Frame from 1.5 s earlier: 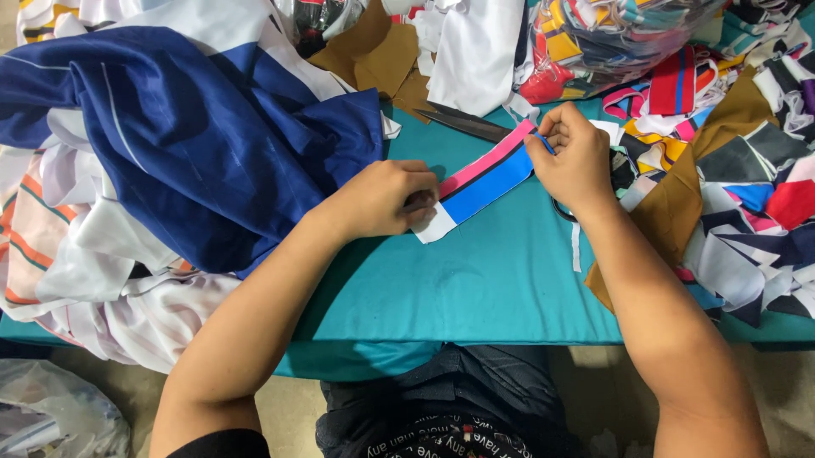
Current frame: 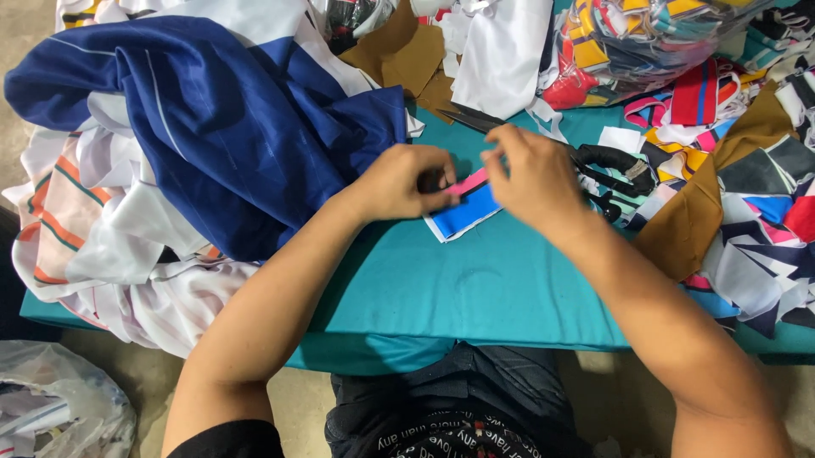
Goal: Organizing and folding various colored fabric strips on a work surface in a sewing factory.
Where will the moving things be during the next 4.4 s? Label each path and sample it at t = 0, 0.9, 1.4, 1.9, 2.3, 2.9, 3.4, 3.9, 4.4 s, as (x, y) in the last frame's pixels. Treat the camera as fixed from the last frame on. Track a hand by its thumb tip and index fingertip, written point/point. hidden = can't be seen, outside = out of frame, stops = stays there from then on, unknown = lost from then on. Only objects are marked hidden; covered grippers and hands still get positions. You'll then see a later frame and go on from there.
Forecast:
pink, blue and white fabric strip: (465, 206) (467, 177) (467, 180) (468, 177) (464, 180) (461, 181) (457, 183) (474, 185) (469, 178)
left hand: (456, 199)/(452, 181) (454, 181)/(457, 176) (453, 185)/(458, 159) (454, 188)/(467, 156) (450, 189)/(470, 159) (448, 184)/(463, 160) (453, 155)/(461, 161) (461, 176)/(479, 170) (458, 172)/(466, 164)
right hand: (490, 150)/(488, 139) (497, 142)/(499, 145) (498, 155)/(505, 145) (444, 195)/(470, 187) (447, 198)/(470, 195) (465, 177)/(479, 194) (458, 190)/(453, 193) (489, 179)/(469, 170) (489, 177)/(482, 170)

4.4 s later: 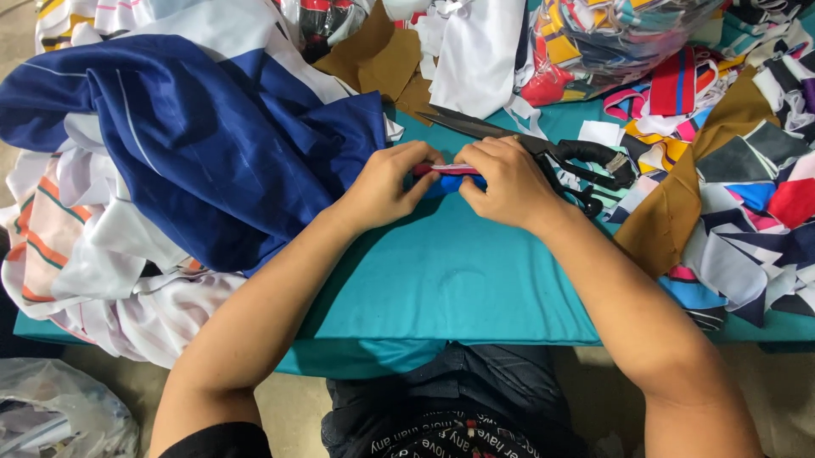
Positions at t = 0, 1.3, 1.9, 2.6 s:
pink, blue and white fabric strip: (448, 179) (447, 166) (454, 153) (455, 148)
left hand: (436, 174)/(443, 166) (416, 168)/(431, 160) (423, 155)/(428, 148) (422, 148)/(427, 139)
right hand: (470, 177)/(462, 171) (462, 158)/(460, 153) (473, 145)/(471, 134) (488, 147)/(475, 139)

